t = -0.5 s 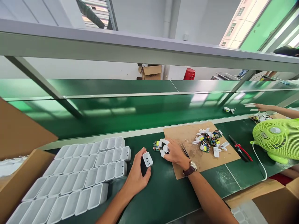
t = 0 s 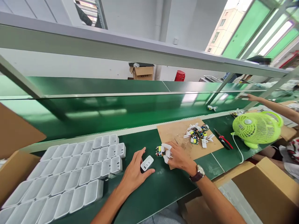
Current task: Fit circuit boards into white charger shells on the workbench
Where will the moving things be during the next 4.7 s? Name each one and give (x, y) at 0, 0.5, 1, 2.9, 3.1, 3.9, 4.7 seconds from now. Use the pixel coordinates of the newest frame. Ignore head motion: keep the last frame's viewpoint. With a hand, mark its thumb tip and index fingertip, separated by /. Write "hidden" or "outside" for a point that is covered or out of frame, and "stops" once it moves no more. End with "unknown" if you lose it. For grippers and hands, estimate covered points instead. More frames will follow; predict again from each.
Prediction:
circuit board with white plug cap: (160, 151) (160, 153) (160, 150) (160, 150) (160, 150) (153, 156) (150, 158)
circuit board with round white pad: (211, 108) (211, 108) (211, 108) (183, 122) (183, 133) stops
left hand: (150, 167)/(145, 148) (151, 167)/(149, 156) (152, 166)/(150, 153) unknown
right hand: (168, 156)/(161, 145) (165, 159)/(162, 148) (168, 155)/(163, 145) (187, 125)/(184, 123) (189, 136)/(183, 133) (161, 160)/(153, 149) (160, 162)/(149, 154)

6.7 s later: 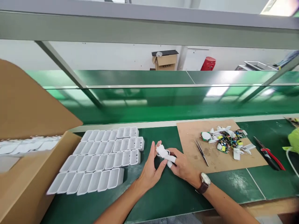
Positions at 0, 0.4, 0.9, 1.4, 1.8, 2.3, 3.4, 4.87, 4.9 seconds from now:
left hand: (163, 160)/(153, 142) (164, 163)/(153, 143) (160, 163)/(150, 144) (163, 162)/(151, 143) (157, 156)/(149, 143) (157, 156)/(149, 142) (163, 161)/(152, 146) (167, 161)/(167, 160) (167, 161)/(167, 160)
right hand: (169, 160)/(162, 154) (169, 162)/(163, 156) (165, 159)/(161, 155) (168, 158)/(161, 152) (165, 157)/(163, 149) (165, 157)/(161, 151) (167, 152)/(162, 152) (164, 166)/(163, 144) (164, 166)/(162, 144)

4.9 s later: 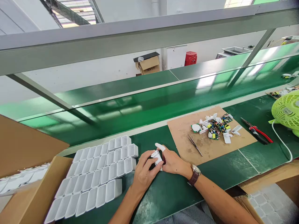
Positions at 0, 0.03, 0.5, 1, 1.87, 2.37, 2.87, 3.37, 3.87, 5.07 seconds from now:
white charger shell: (158, 159) (158, 159) (157, 157) (164, 149) (166, 129) stops
circuit board with white plug cap: hidden hidden hidden outside outside outside outside (155, 166) (156, 161) (159, 150)
white charger shell: (133, 151) (133, 151) (133, 151) (133, 151) (133, 151) (133, 151) (133, 151) (133, 151) (133, 150) (153, 152)
left hand: (159, 161)/(159, 160) (159, 161)/(158, 160) (159, 169)/(162, 158) (164, 168)/(162, 154) (164, 150)/(160, 138) outside outside (152, 170)/(147, 156) (134, 159)/(131, 152) (153, 159)/(152, 146)
right hand: (160, 166)/(155, 145) (160, 166)/(155, 145) (159, 167)/(155, 144) (162, 162)/(159, 143) (167, 154)/(166, 154) (168, 155)/(166, 154) (163, 159)/(159, 154) (172, 160)/(167, 151) (165, 164)/(155, 156) (167, 156)/(163, 143)

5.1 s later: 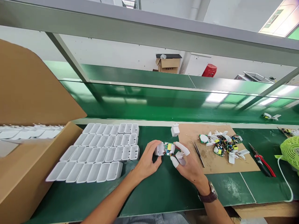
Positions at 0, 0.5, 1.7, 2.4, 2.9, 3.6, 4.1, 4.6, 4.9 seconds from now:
circuit board with white plug cap: (169, 149) (167, 152) (164, 152) (162, 154) (162, 151) (162, 148) (163, 151) (156, 152) (155, 151)
white charger shell: (159, 149) (159, 151) (159, 152) (159, 153) (160, 153) (162, 153) (162, 154) (162, 153) (161, 152)
left hand: (159, 155)/(162, 143) (161, 157)/(158, 140) (162, 158)/(160, 142) (162, 160)/(161, 144) unknown
right hand: (175, 156)/(175, 143) (173, 160)/(170, 146) (174, 162)/(166, 149) (173, 162)/(164, 152) unknown

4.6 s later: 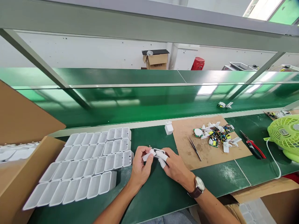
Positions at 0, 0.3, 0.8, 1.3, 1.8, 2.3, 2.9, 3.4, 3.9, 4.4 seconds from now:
circuit board with white plug cap: (150, 154) (149, 153) (157, 150) (165, 147) (161, 150) hidden hidden hidden hidden hidden
white charger shell: (158, 154) (157, 153) (161, 155) (165, 151) (162, 157) (161, 160) (159, 156) (157, 146) (164, 128) (165, 129)
left hand: (150, 153)/(150, 151) (150, 153)/(150, 149) (163, 166)/(152, 146) (155, 153)/(150, 140) (160, 157)/(154, 137) (164, 168)/(167, 162) (161, 165)/(167, 158) (162, 153)/(160, 149) (170, 134)/(167, 130) (130, 166)/(128, 157)
right hand: (163, 160)/(155, 153) (162, 159)/(157, 151) (165, 156)/(160, 156) (165, 157)/(167, 148) (161, 169)/(158, 143) (161, 170)/(160, 143) (161, 170)/(160, 143) (165, 163)/(162, 145) (166, 161)/(163, 157) (166, 159)/(160, 148)

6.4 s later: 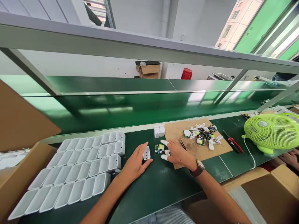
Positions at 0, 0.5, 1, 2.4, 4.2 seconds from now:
circuit board with white plug cap: (160, 149) (150, 149) (137, 149) (139, 148) hidden
right hand: (164, 155)/(160, 142) (164, 155)/(160, 145) (158, 159)/(152, 148) (157, 158)/(152, 146) unknown

